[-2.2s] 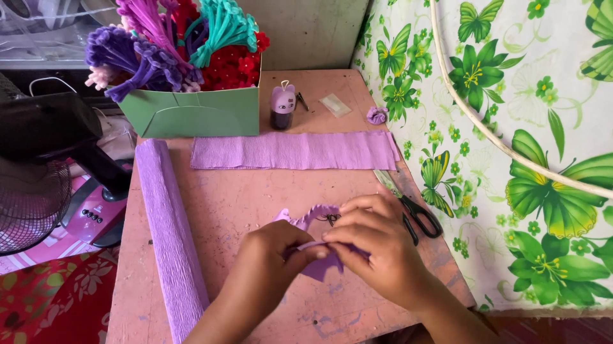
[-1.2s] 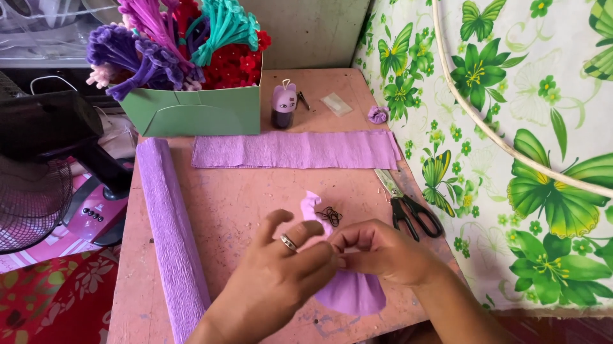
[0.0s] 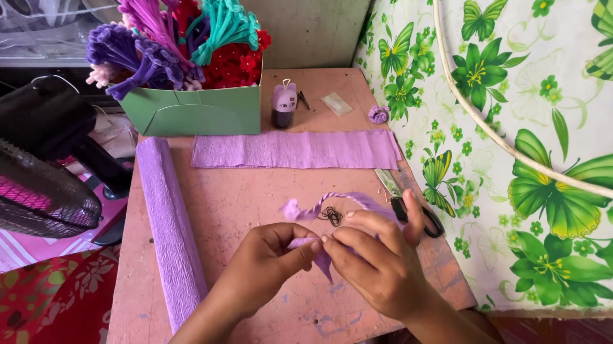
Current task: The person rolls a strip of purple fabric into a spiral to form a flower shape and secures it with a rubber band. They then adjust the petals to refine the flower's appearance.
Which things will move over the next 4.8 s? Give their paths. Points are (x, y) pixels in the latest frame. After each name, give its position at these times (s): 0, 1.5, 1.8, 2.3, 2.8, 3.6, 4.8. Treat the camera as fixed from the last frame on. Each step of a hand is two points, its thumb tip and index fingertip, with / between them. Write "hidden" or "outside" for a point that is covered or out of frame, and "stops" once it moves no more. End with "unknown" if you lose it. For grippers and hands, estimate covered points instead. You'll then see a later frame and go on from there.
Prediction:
ruffled purple crepe paper strip (flower): (321, 247) (327, 253) (328, 253) (319, 244) (322, 244) (332, 267) (352, 263)
left hand: (319, 245)/(321, 252) (319, 255)/(313, 263) (322, 246)/(319, 253) (321, 247)/(320, 259) (320, 251)/(322, 256) (328, 249)/(327, 241) (329, 263)/(343, 262)
right hand: (331, 253)/(328, 244) (325, 251)/(327, 243) (333, 246)/(324, 226) (323, 241)/(330, 247) (325, 246)/(326, 243) (334, 259)/(324, 244) (346, 273)/(340, 269)

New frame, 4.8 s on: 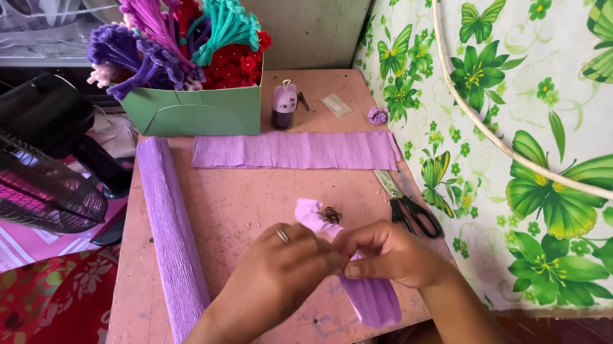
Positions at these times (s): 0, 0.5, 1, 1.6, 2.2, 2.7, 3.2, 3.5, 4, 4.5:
ruffled purple crepe paper strip (flower): (352, 263) (320, 193) (348, 244) (342, 259) (343, 262) (331, 249) (328, 254) (329, 257) (328, 258) (324, 265)
left hand: (330, 263)/(343, 261) (331, 261)/(322, 268) (347, 275)/(346, 276) (336, 258)/(334, 245) (345, 282)/(324, 281) (297, 272)/(303, 256) (326, 245)/(327, 234) (329, 246)/(331, 241) (331, 248)/(331, 239) (324, 242)/(331, 234)
right hand: (347, 273)/(340, 269) (335, 252)/(334, 252) (345, 270)/(342, 265) (367, 236)/(351, 234) (383, 226)/(384, 206) (393, 188)/(396, 170) (339, 236)/(333, 216) (335, 238)/(329, 227) (334, 240)/(329, 234) (337, 238)/(327, 236)

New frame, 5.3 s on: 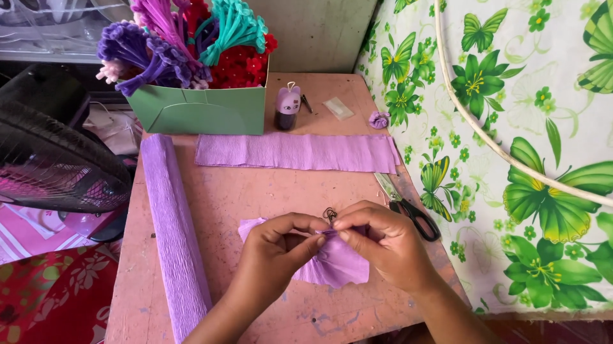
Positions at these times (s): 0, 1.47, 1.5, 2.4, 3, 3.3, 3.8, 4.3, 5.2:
ruffled purple crepe paper strip (flower): (326, 260) (320, 257) (320, 257) (302, 212) (289, 220) (289, 222) (293, 233) (300, 237) (291, 223)
left hand: (324, 239)/(327, 229) (321, 237)/(325, 220) (320, 238)/(324, 219) (370, 293)/(349, 283) (329, 238)/(323, 223) (322, 234)/(316, 224) (334, 249)/(332, 231) (334, 262)/(327, 249) (327, 241)/(314, 231)
right hand: (340, 235)/(336, 230) (340, 237)/(339, 235) (340, 237)/(339, 235) (347, 225)/(356, 219) (339, 231)/(346, 214) (337, 237)/(341, 227) (341, 242)/(344, 233) (342, 253)/(342, 231) (340, 243)/(339, 235)

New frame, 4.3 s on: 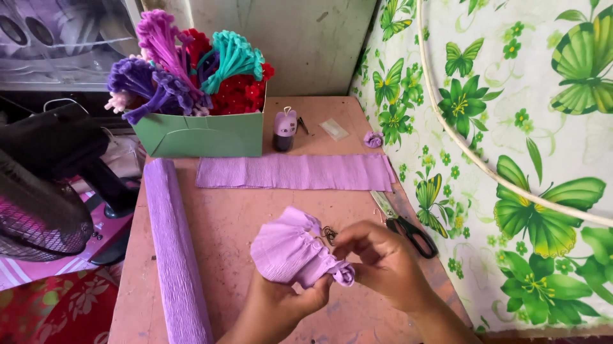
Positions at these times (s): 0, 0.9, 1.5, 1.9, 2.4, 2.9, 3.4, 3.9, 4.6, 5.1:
ruffled purple crepe paper strip (flower): (297, 252) (288, 239) (287, 245) (284, 233) (283, 238) (272, 234) (280, 235) (283, 230) (274, 233) (276, 237)
left hand: (330, 277)/(324, 264) (324, 256)/(311, 247) (325, 267)/(321, 256) (316, 253)/(316, 255) (324, 258)/(318, 238) (321, 258)/(316, 235) (322, 261)/(317, 243) (318, 251)/(314, 265) (323, 262)/(320, 257) (322, 254)/(318, 245)
right hand: (338, 268)/(337, 246) (336, 258)/(335, 250) (332, 263)/(332, 257) (340, 253)/(336, 244) (335, 258)/(334, 244) (326, 261)/(320, 245) (330, 261)/(326, 244) (331, 253)/(320, 235) (328, 259)/(320, 246) (333, 251)/(329, 243)

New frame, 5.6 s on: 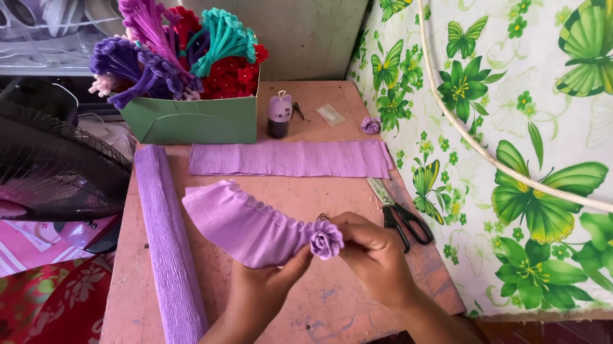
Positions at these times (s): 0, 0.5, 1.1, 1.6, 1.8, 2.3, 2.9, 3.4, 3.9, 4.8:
ruffled purple crepe paper strip (flower): (266, 229) (274, 229) (276, 231) (274, 237) (275, 238) (282, 237) (284, 241) (283, 246) (283, 245) (297, 240)
left hand: (312, 250)/(303, 255) (318, 251)/(307, 242) (313, 244)/(303, 245) (310, 252)/(305, 247) (314, 256)/(309, 241) (309, 246)/(306, 233) (318, 249)/(313, 236) (310, 257)/(316, 231) (313, 252)/(312, 242) (316, 250)/(309, 240)
right hand: (325, 245)/(315, 238) (327, 247)/(320, 230) (328, 248)/(322, 230) (323, 247)/(320, 234) (323, 247)/(320, 239) (330, 245)/(325, 234) (329, 241)/(324, 233) (326, 252)/(321, 242) (322, 249)/(321, 242) (332, 242)/(331, 242)

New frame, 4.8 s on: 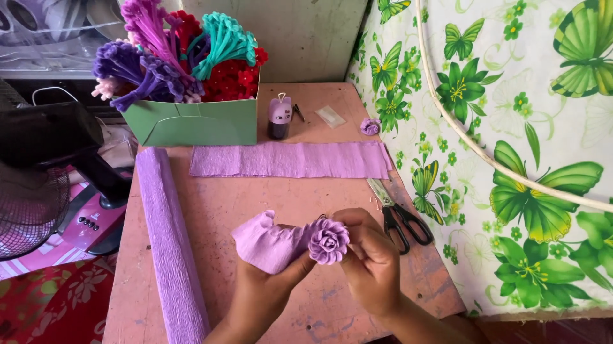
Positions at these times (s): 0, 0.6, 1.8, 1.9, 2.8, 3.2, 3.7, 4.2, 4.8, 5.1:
ruffled purple crepe paper strip (flower): (297, 241) (300, 245) (301, 240) (301, 242) (312, 241) (317, 247) (317, 246) (327, 241) (328, 255) (328, 250)
left hand: (317, 251)/(309, 240) (312, 254)/(306, 242) (315, 251)/(301, 239) (315, 251)/(298, 239) (317, 249)/(312, 246) (320, 256)/(320, 239) (315, 255)/(302, 236) (313, 248)/(311, 246) (318, 257)/(320, 248) (314, 256)/(312, 236)
right hand: (332, 243)/(331, 242) (323, 250)/(318, 240) (323, 247)/(318, 233) (326, 247)/(321, 232) (326, 244)/(322, 233) (329, 246)/(323, 240) (331, 247)/(321, 234) (333, 241)/(325, 230) (329, 251)/(325, 240) (332, 245)/(321, 239)

